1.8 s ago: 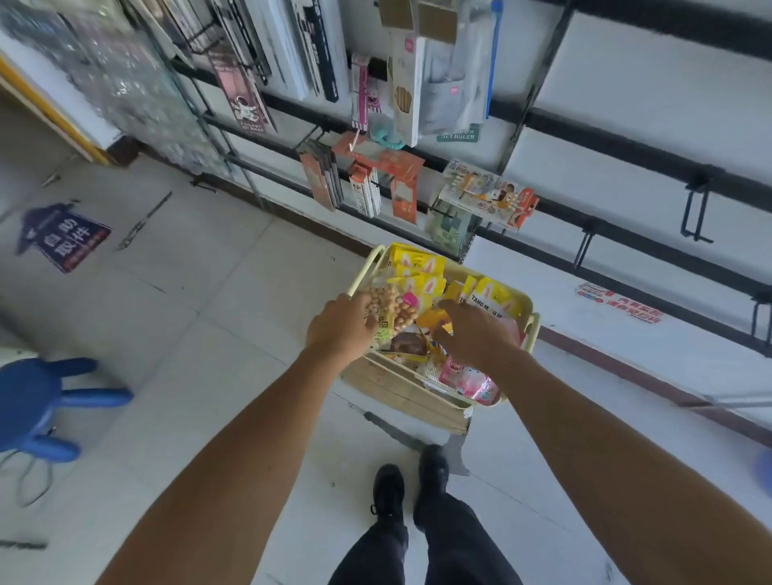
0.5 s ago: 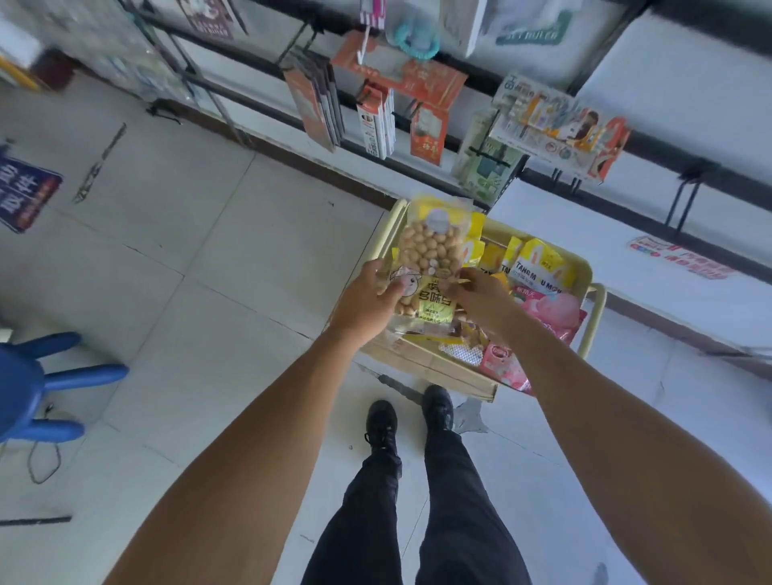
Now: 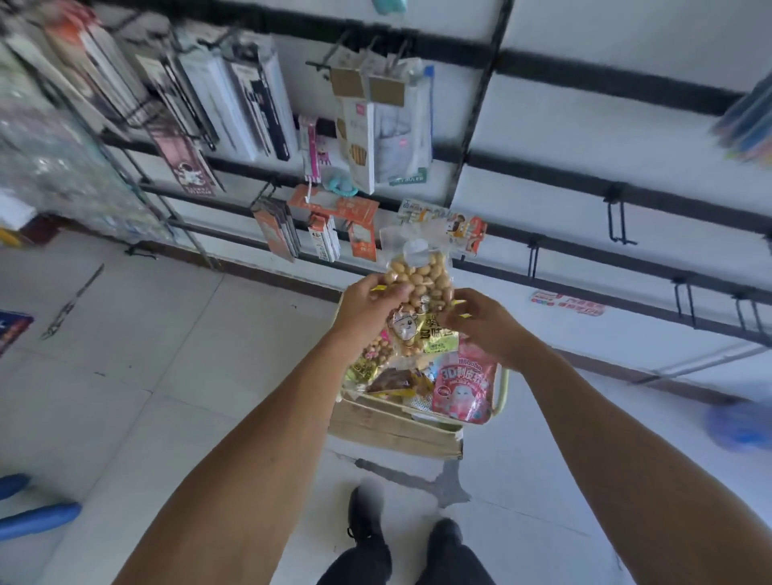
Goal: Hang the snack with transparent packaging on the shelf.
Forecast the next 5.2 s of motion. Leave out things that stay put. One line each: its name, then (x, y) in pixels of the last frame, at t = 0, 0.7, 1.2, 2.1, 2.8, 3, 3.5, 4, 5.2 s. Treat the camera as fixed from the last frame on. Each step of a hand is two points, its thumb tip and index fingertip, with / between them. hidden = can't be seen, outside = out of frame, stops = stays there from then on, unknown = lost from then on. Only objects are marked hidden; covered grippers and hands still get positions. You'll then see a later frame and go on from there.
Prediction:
clear bag of round snacks with white seal: (420, 299) (737, 329) outside outside outside outside outside outside outside
left hand: (412, 286)/(406, 282) outside/(734, 271) outside outside outside outside outside outside (497, 378)/(475, 360)
right hand: (437, 319)/(440, 302) outside outside outside outside outside outside outside (556, 366)/(548, 335)

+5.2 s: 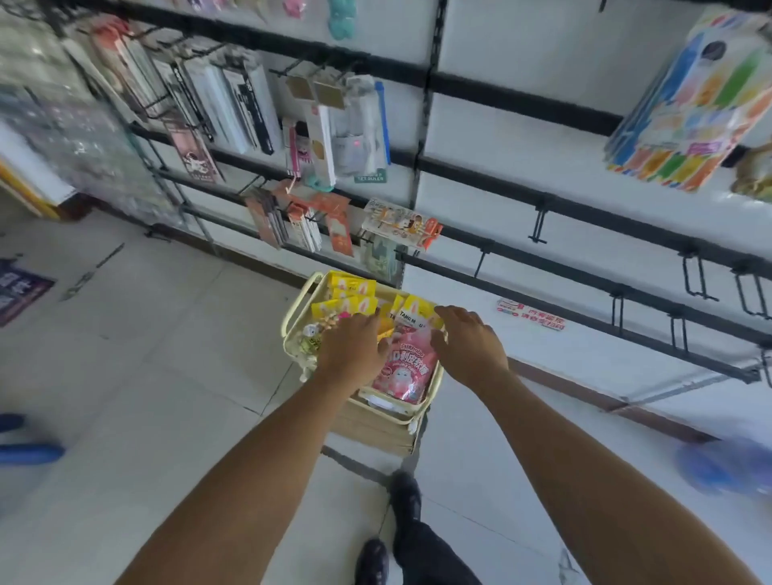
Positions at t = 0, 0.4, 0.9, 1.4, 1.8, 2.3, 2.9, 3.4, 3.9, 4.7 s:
clear bag of round snacks with pink seal: (314, 338) (314, 338) (332, 332) (332, 335) (329, 342) (329, 305) (445, 237) (620, 257) outside outside
left hand: (387, 336)/(378, 324) (328, 338)/(319, 336) (320, 331)/(316, 316) (321, 340)/(312, 316) (318, 341)/(309, 327) (315, 296)/(316, 279) (406, 265)/(406, 226) (544, 237)/(549, 237) (752, 152)/(743, 164) outside
right hand: (435, 329)/(439, 306) (368, 337)/(367, 323) (334, 338)/(345, 329) (329, 341)/(337, 339) (327, 341)/(324, 344) (342, 305)/(349, 313) (485, 224)/(482, 224) (691, 306)/(686, 315) outside outside

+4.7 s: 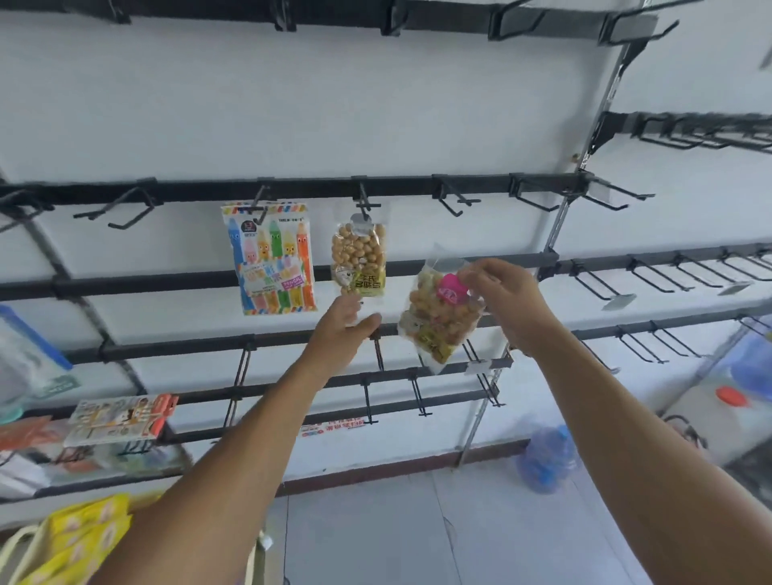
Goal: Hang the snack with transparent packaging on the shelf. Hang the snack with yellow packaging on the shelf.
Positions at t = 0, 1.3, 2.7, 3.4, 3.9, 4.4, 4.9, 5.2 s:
clear bag of round snacks with pink seal: (440, 314) (374, 293) (373, 262) (370, 262) stops
left hand: (381, 313)/(367, 294) (356, 227)/(365, 230) (351, 205)/(324, 195) (345, 209)/(330, 203) (364, 265)/(349, 248) (229, 405)/(210, 378) outside outside
right hand: (464, 273)/(457, 282) (387, 233)/(385, 249) (379, 206)/(391, 200) (382, 207)/(385, 204) (379, 271)/(383, 250) (252, 399)/(258, 361) outside/(76, 566) outside/(63, 568)

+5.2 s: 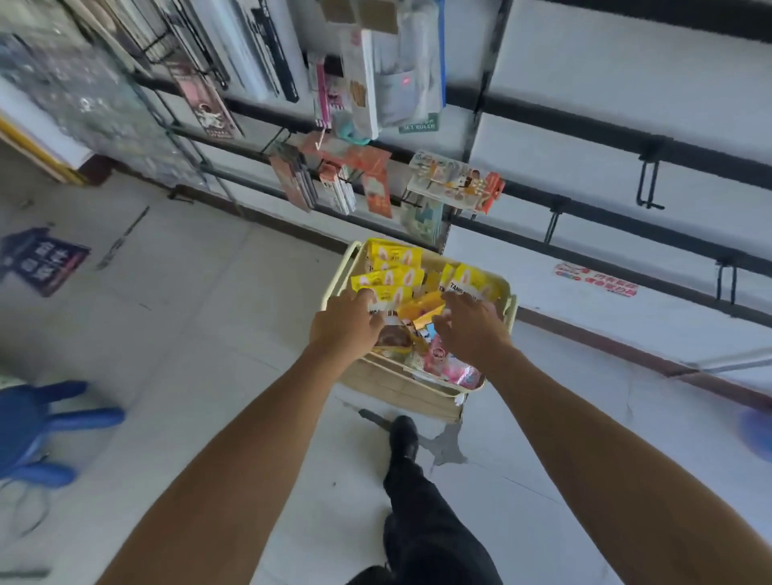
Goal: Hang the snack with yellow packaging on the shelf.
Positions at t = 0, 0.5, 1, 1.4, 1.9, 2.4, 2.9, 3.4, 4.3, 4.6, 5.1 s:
yellow rabbit-ear gummy bag: (392, 320) (384, 317) (384, 324) (381, 304) (371, 175) (398, 36) outside outside outside outside hidden
left hand: (381, 311)/(370, 296) (371, 304)/(361, 293) (368, 309)/(357, 308) (359, 290)/(357, 296) (338, 166)/(349, 169) outside outside outside outside unknown
right hand: (437, 314)/(443, 294) (400, 298)/(404, 283) (401, 298)/(406, 293) (397, 275)/(402, 273) (399, 160)/(403, 152) outside outside unknown

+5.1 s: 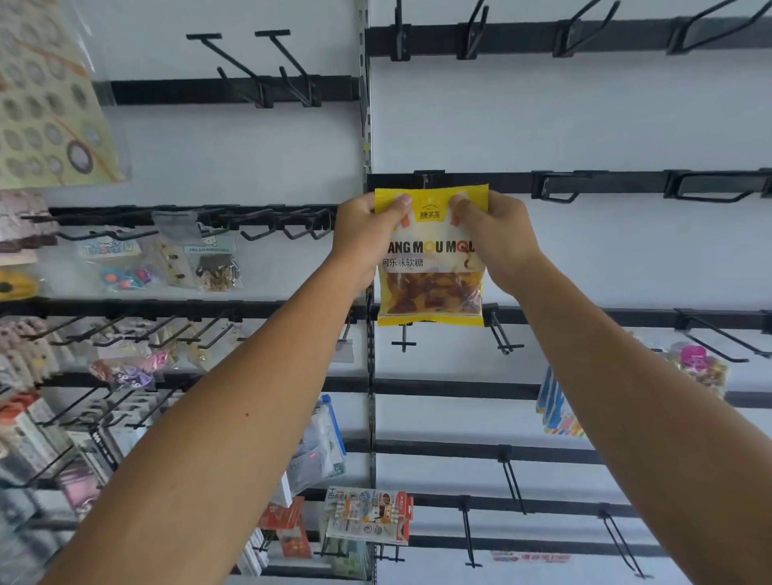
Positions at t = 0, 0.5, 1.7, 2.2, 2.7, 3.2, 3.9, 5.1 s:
yellow rabbit-ear gummy bag: (431, 256) (426, 247) (423, 254) (424, 246) stops
left hand: (406, 198)/(407, 217) (401, 190)/(405, 204) (399, 195)/(402, 212) (403, 193)/(405, 208) (400, 200)/(394, 208) (389, 302)/(390, 281) outside/(310, 574) outside
right hand: (458, 199)/(461, 220) (450, 190)/(453, 212) (447, 196)/(442, 215) (446, 196)/(443, 217) (448, 200)/(454, 208) (422, 303)/(437, 267) outside/(374, 553) outside

